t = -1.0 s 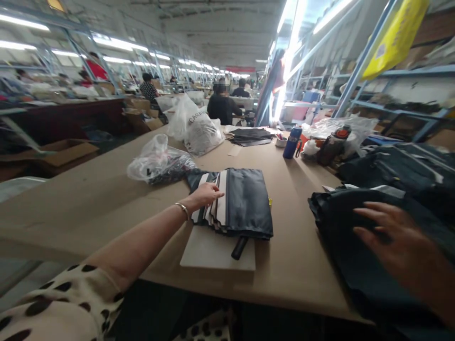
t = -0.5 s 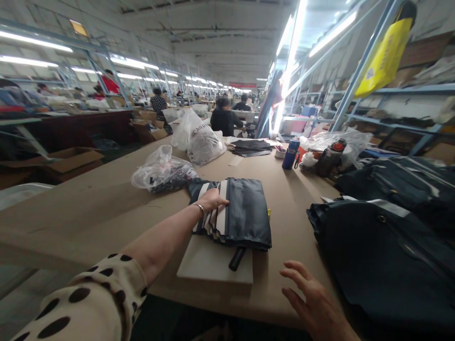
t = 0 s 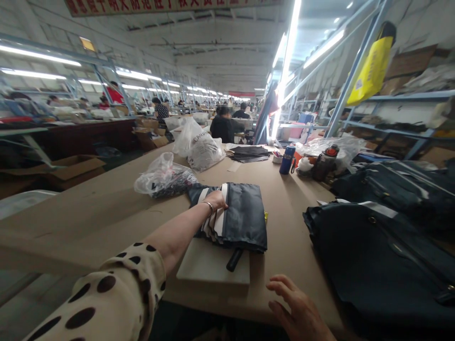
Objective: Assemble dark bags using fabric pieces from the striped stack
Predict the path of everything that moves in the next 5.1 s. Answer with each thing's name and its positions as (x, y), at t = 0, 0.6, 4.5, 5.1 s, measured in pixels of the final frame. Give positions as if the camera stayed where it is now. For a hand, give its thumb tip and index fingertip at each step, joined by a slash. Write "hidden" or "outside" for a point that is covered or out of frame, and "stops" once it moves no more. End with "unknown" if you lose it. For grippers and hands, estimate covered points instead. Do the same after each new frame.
dark fabric bag with pale inner stripe: (242, 216) (286, 216) hidden (302, 227)
left hand: (228, 207)/(221, 204) (286, 237)/(293, 239) (246, 212)/(242, 215) (235, 211)/(231, 213)
right hand: (275, 303)/(266, 292) (308, 214)/(302, 182) unknown

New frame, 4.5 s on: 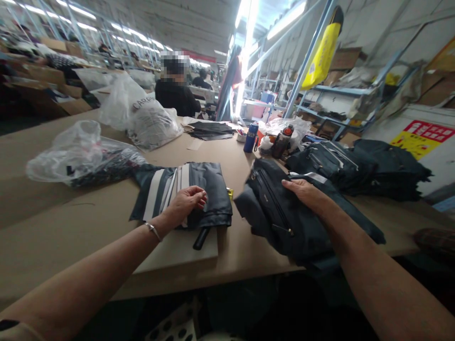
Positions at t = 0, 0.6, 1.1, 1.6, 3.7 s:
dark fabric bag with pale inner stripe: hidden (264, 199) (303, 203) (303, 223) (303, 223)
dark fabric bag with pale inner stripe: (210, 192) (210, 192) (210, 192) (210, 192) (243, 218)
left hand: (209, 193)/(205, 197) (196, 193)/(192, 195) (215, 208)/(214, 210) (194, 198)/(182, 199) (236, 236)/(226, 218)

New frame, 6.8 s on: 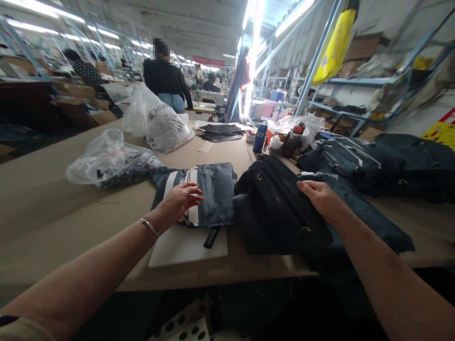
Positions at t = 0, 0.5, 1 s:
dark fabric bag with pale inner stripe: (281, 208) (323, 221) (323, 221)

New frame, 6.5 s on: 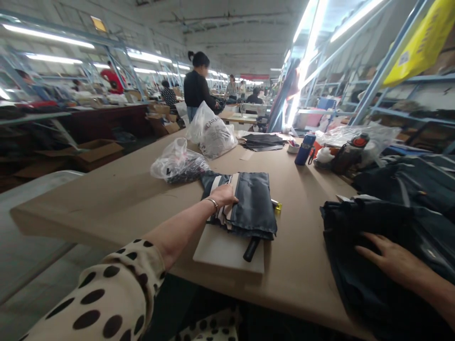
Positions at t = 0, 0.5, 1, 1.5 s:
dark fabric bag with pale inner stripe: (384, 260) outside stops
dark fabric bag with pale inner stripe: (252, 203) (253, 201) (292, 233) (301, 243)
left hand: (238, 202)/(232, 192) (241, 187)/(243, 186) (289, 254)/(293, 258) (286, 274)/(283, 274)
right hand: (357, 244)/(359, 240) (322, 260)/(316, 246) (307, 230)/(299, 222) (295, 261)/(286, 249)

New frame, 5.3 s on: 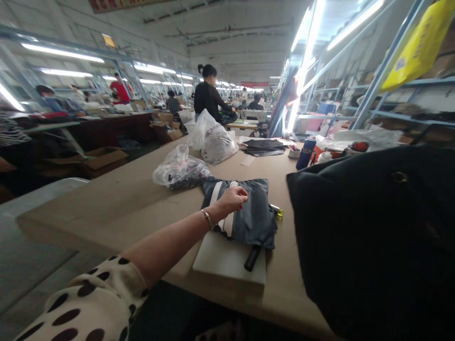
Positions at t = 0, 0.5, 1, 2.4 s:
dark fabric bag with pale inner stripe: (254, 214) (244, 209) (252, 211) (316, 249)
left hand: (248, 201)/(250, 200) (243, 223)/(234, 205) (236, 202)/(236, 203) (283, 295)/(282, 281)

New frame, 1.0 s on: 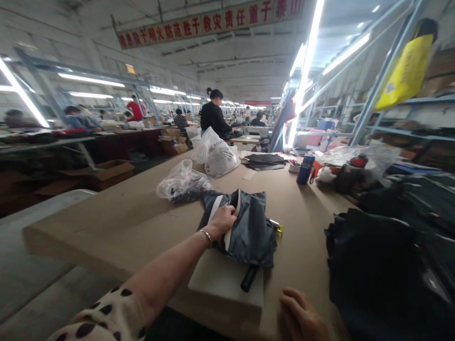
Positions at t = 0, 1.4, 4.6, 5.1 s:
dark fabric bag with pale inner stripe: (251, 228) (310, 269) (405, 294) (405, 294)
left hand: (236, 218)/(236, 219) (280, 321)/(279, 306) (247, 220)/(243, 217) (233, 221)/(229, 215)

